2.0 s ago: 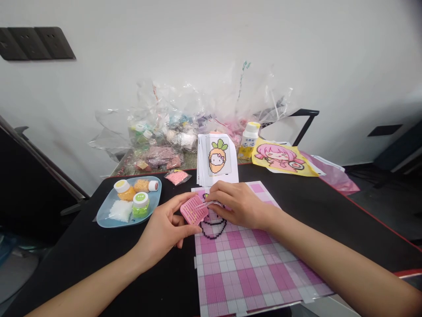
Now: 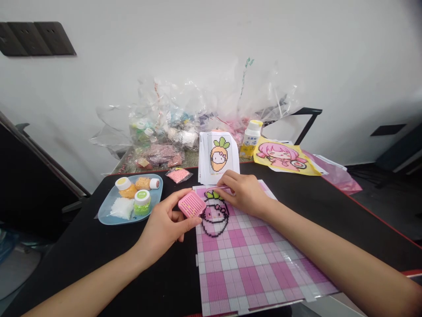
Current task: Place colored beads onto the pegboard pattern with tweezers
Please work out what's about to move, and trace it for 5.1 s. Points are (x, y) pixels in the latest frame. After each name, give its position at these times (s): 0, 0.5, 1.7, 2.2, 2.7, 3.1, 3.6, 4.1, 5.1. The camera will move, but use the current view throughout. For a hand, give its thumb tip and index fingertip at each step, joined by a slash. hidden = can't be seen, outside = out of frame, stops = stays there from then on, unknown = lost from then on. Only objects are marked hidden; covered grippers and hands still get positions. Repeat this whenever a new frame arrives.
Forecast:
pink tweezers: (218, 188) (217, 188) (209, 203) (209, 203) (209, 203) (217, 185) (218, 187) (219, 188) (215, 192)
right hand: (216, 188)/(221, 189) (216, 188)/(220, 188) (211, 204)/(209, 203) (211, 205)/(210, 202) (210, 204)/(210, 203) (218, 186)/(219, 188) (218, 188)/(222, 189) (216, 189)/(221, 189) (215, 193)/(216, 192)

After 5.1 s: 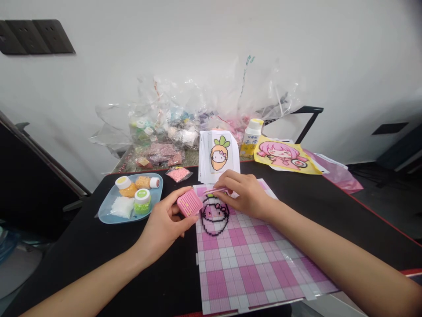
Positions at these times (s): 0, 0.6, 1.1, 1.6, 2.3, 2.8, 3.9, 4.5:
pink tweezers: (215, 191) (207, 202) (208, 203) (218, 187) stops
right hand: (215, 192)/(216, 190) (211, 204)/(208, 202) (212, 203)/(209, 202) (217, 187)/(220, 188) stops

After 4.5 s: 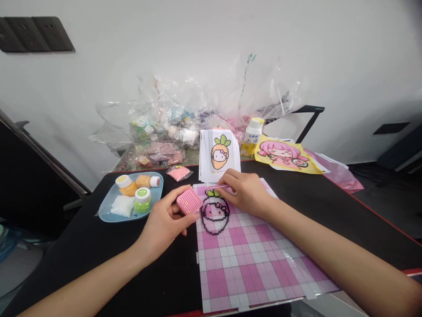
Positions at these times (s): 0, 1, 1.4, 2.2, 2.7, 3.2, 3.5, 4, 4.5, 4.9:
pink tweezers: (219, 187) (206, 200) (209, 196) (220, 186) (220, 187) (214, 186) (207, 197) (205, 201) stops
left hand: (204, 213)/(191, 188) (209, 222)/(199, 189) (208, 220)/(196, 189) (202, 211)/(189, 185) (203, 212)/(190, 186) (205, 214)/(194, 187) (207, 217)/(196, 187) (207, 219)/(197, 187) stops
right hand: (217, 188)/(222, 188) (212, 201)/(208, 199) (214, 196)/(212, 196) (217, 187)/(224, 187) (217, 188)/(223, 187) (217, 188)/(216, 187) (214, 199)/(210, 197) (212, 202)/(208, 200) stops

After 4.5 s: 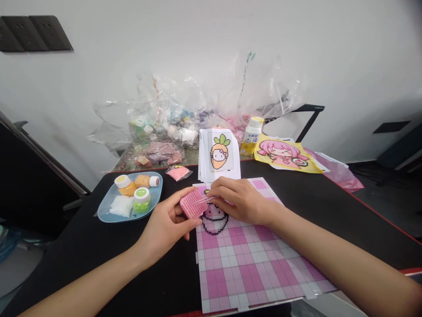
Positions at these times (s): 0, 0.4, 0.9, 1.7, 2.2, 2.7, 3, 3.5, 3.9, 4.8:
pink tweezers: (206, 199) (207, 201) (212, 191) (220, 186) (220, 186) (218, 185) (208, 197) (206, 204) (208, 198) (219, 187)
left hand: (207, 219)/(196, 188) (207, 221)/(196, 189) (203, 212)/(189, 185) (202, 211)/(188, 185) (202, 212)/(188, 185) (203, 213)/(190, 186) (204, 216)/(193, 187) (206, 217)/(195, 188) (205, 216)/(193, 188) (202, 211)/(188, 186)
right hand: (212, 200)/(209, 199) (212, 202)/(208, 201) (216, 191)/(213, 192) (216, 187)/(224, 187) (216, 187)/(223, 187) (216, 187)/(220, 186) (213, 199)/(210, 197) (210, 206)/(206, 204) (213, 199)/(210, 199) (216, 188)/(223, 187)

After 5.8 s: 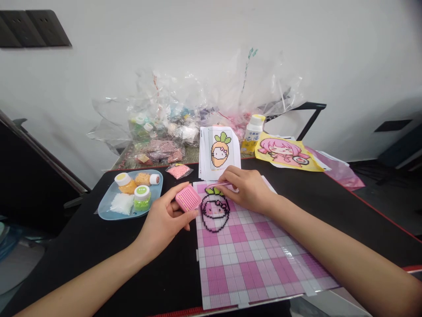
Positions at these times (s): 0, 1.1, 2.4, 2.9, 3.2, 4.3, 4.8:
pink tweezers: (219, 184) (204, 201) (219, 184) stops
right hand: (217, 186)/(222, 185) (214, 202)/(204, 202) (216, 186)/(223, 185) stops

